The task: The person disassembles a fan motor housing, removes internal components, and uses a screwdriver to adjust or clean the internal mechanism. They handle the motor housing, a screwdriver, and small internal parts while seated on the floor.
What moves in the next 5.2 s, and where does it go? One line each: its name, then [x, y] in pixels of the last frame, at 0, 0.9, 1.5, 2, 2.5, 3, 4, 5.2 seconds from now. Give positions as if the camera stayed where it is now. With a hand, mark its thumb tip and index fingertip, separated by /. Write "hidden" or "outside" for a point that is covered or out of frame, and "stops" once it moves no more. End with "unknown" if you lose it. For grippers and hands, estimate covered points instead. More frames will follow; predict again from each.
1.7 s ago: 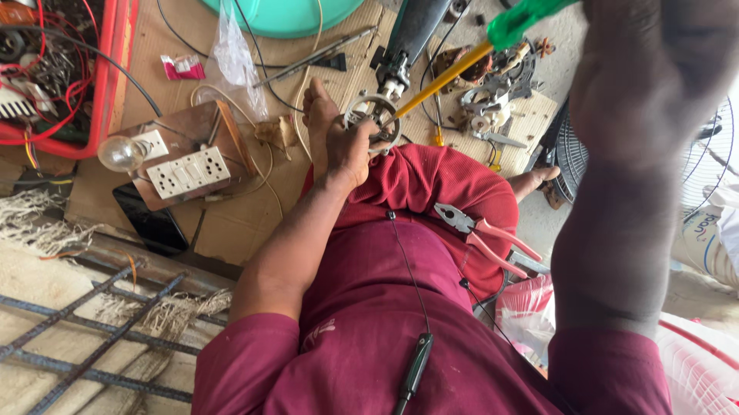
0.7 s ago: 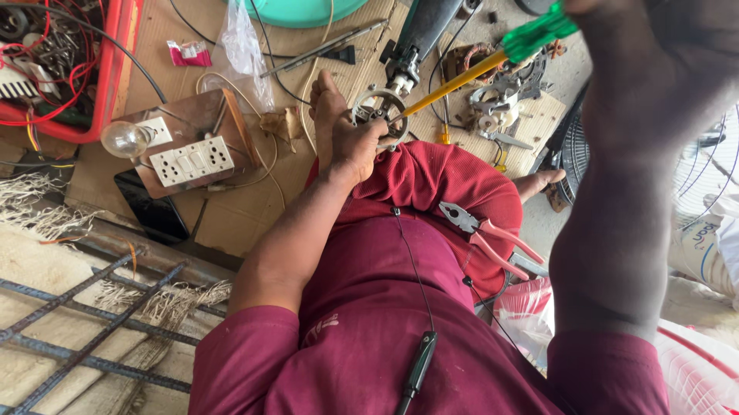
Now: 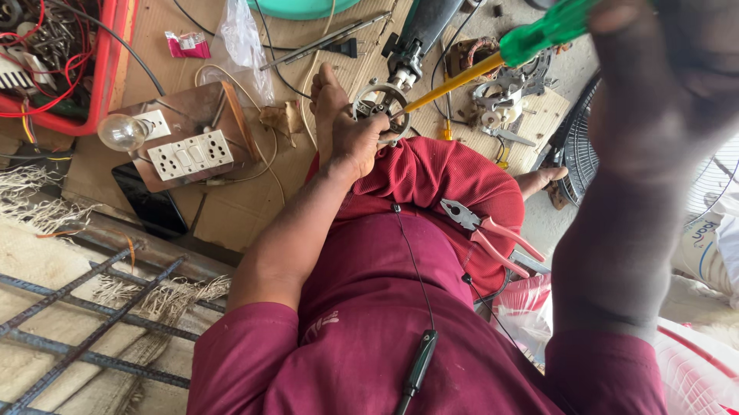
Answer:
green-handled screwdriver with yellow shaft: [485, 66] [471, 64] [475, 68] [476, 59] [484, 34] [474, 31] stops
left hand: [391, 117]/[387, 113] [374, 110]/[379, 105] [363, 103]/[372, 105] [370, 102]/[358, 93] [379, 95]/[363, 88] [379, 99]/[383, 103] [374, 104]/[378, 104] [373, 104]/[378, 105]
right hand: [616, 18]/outside [584, 8]/outside [547, 29]/[563, 20] [533, 5]/outside outside outside outside outside/[601, 11]

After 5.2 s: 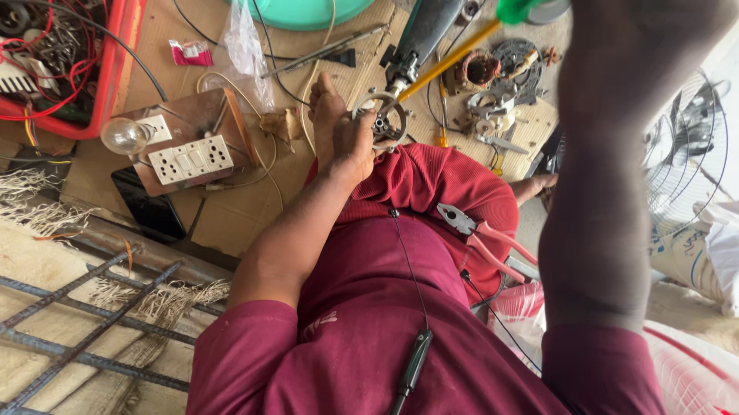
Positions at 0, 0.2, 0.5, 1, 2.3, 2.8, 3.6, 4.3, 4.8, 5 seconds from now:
green-handled screwdriver with yellow shaft: [475, 39] [489, 47] [475, 43] [482, 36] [475, 35] [476, 51] [472, 67] [470, 61] [471, 61] [475, 65]
right hand: outside/[597, 25] outside/[612, 20] outside/[597, 26] outside/[593, 8] outside/[548, 25] [542, 26]/[557, 58] [578, 10]/[584, 46] [590, 10]/[596, 42] [564, 22]/[582, 26] [581, 19]/[593, 28]

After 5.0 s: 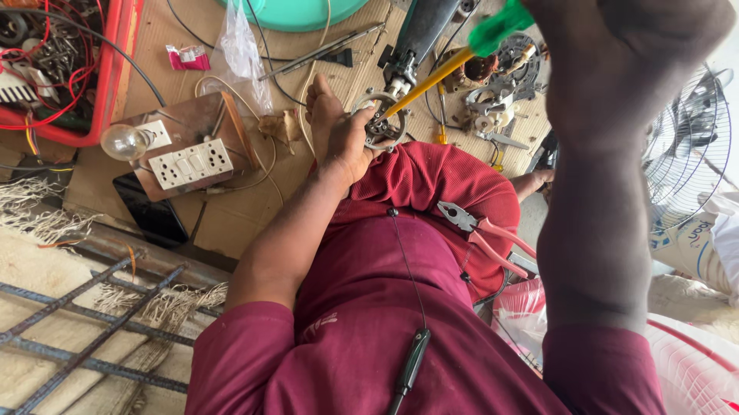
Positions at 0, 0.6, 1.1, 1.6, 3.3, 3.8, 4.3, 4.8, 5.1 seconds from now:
green-handled screwdriver with yellow shaft: [457, 61] [449, 58] [451, 57] [454, 49] hidden hidden [453, 59] [452, 54] [498, 61]
left hand: [369, 108]/[379, 112] [368, 109]/[377, 111] [369, 109]/[377, 110] [369, 110]/[378, 112] [364, 116]/[375, 115] [364, 112]/[377, 113] [361, 110]/[376, 113] [363, 109]/[377, 111] [361, 116]/[348, 97]
right hand: [559, 10]/[572, 18] outside/[574, 18] outside/[556, 19] outside/[571, 7] unknown

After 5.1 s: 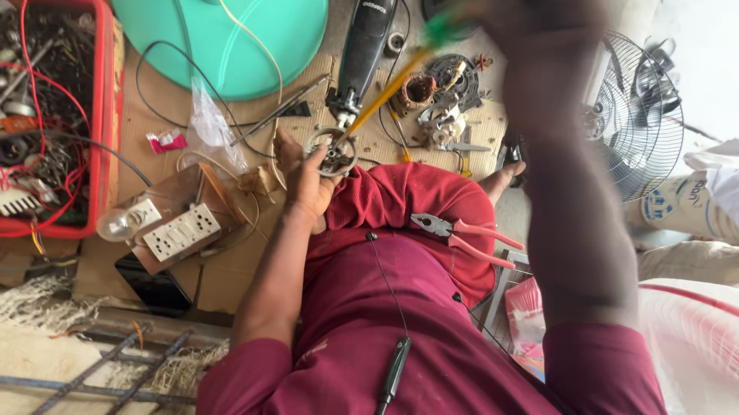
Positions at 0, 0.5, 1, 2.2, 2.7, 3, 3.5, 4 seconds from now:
green-handled screwdriver with yellow shaft: [410, 69] [437, 234] [410, 259] [402, 227] [558, 181] [520, 92] [473, 88] [465, 87]
round metal motor housing with black fan neck: [331, 152] [240, 86] [246, 97] [249, 81] stops
round silver motor end cover: [441, 124] [441, 124] [427, 125] [323, 143] [344, 131] stops
left hand: [319, 147]/[304, 134] [236, 98]/[227, 84] [234, 95]/[234, 91] [294, 116]/[319, 114] [306, 112]/[335, 113] [322, 114]/[338, 116] stops
right hand: [467, 37]/[477, 13] [405, 209]/[395, 180] [437, 123]/[446, 115] [363, 212]/[377, 201] [494, 140]/[490, 123] [563, 73]/[557, 60] [511, 65]/[510, 63] [492, 58]/[495, 56]

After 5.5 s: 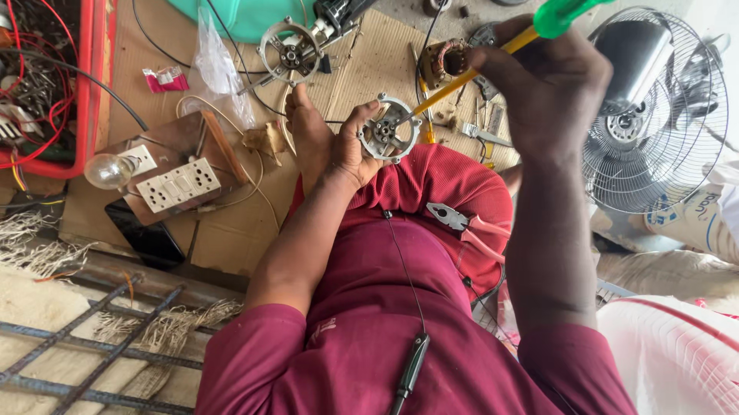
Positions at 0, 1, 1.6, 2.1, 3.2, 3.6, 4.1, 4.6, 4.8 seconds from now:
green-handled screwdriver with yellow shaft: [508, 48] [503, 50] [506, 49] [505, 46] [507, 56] [510, 58] [606, 61] [560, 73] [551, 62]
right hand: [488, 50]/[515, 23] [459, 67]/[486, 25] [462, 71]/[492, 31] [472, 83]/[492, 36] [455, 90]/[479, 49] [459, 80]/[478, 51] [536, 68]/[574, 49] [499, 83]/[519, 61] [549, 56]/[597, 5]

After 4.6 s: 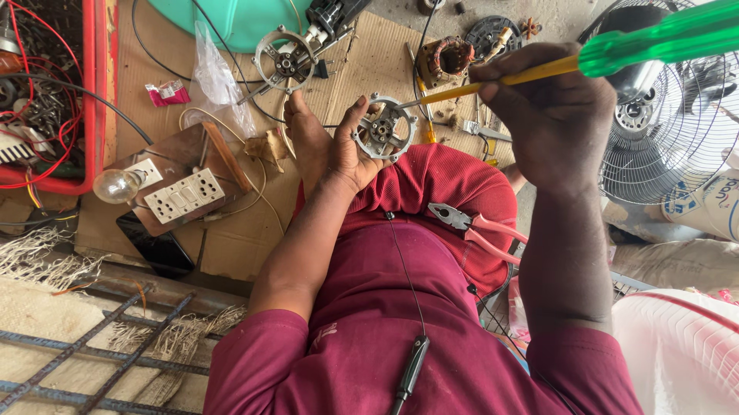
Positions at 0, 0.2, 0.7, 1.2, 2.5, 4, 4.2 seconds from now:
green-handled screwdriver with yellow shaft: [548, 69] [537, 59] [521, 64] [509, 73] [480, 79] [482, 51] [482, 51]
left hand: [358, 100]/[372, 107] [360, 102]/[376, 107] [363, 105]/[381, 109] [363, 104]/[380, 108] [379, 119]/[384, 113] [372, 114]/[384, 110] [373, 115]/[385, 110]
right hand: [487, 82]/[506, 59] [534, 53]/[580, 0] [581, 60]/[585, 36] [546, 80]/[606, 32] [525, 73]/outside [428, 75]/[444, 59] [429, 77]/[445, 62]

